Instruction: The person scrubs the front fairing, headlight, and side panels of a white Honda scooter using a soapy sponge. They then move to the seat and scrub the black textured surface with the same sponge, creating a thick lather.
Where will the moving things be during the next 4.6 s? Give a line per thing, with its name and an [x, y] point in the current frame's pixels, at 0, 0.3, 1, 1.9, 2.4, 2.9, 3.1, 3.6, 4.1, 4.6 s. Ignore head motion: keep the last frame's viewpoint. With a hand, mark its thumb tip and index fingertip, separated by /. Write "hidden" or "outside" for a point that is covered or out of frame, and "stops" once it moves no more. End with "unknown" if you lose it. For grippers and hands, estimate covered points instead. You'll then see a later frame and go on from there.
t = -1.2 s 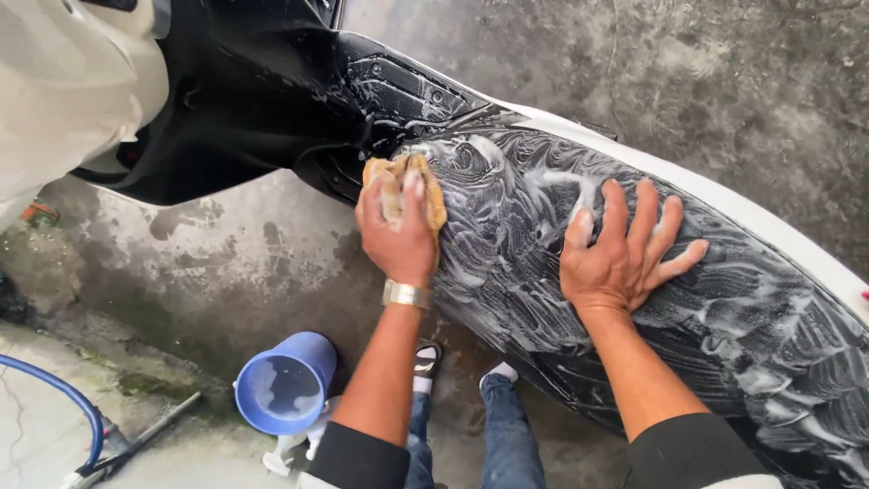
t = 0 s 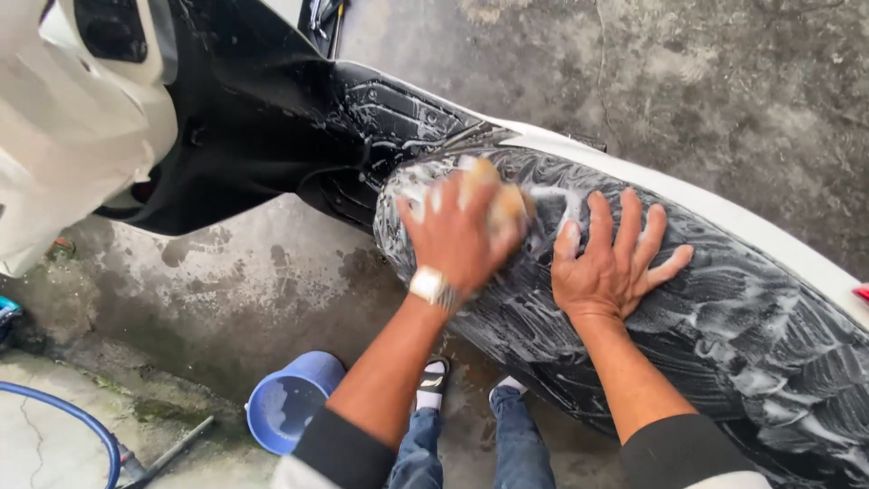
yellow soapy sponge: [492, 198] [495, 182] [516, 190] [672, 235] [614, 191] outside outside outside outside outside
left hand: [512, 222]/[495, 189] [514, 208]/[495, 173] [519, 200]/[510, 176] [525, 236]/[474, 213] [526, 221]/[475, 211] [520, 223]/[478, 210] [514, 223]/[471, 211] [527, 237]/[499, 213] [698, 325]/[648, 302] [714, 320]/[652, 298]
right hand: [572, 223]/[597, 198] [572, 223]/[596, 198] [582, 222]/[603, 196] [635, 238]/[685, 195] [591, 193]/[612, 152] [840, 292]/outside outside [842, 406]/outside outside outside

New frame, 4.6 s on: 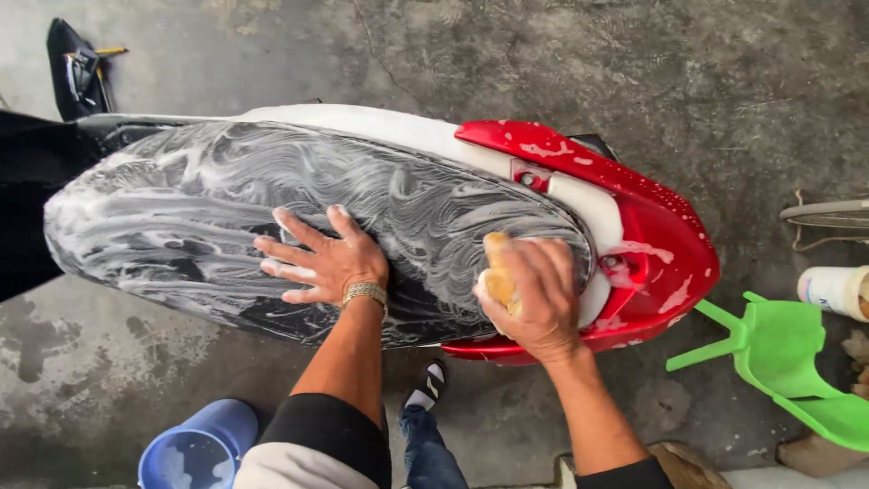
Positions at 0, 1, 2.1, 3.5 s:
yellow soapy sponge: [500, 281] [535, 156] [660, 175] [495, 257]
right hand: [491, 271]/[521, 239] [513, 158]/[553, 118] [628, 158]/[678, 138] [488, 250]/[521, 227]

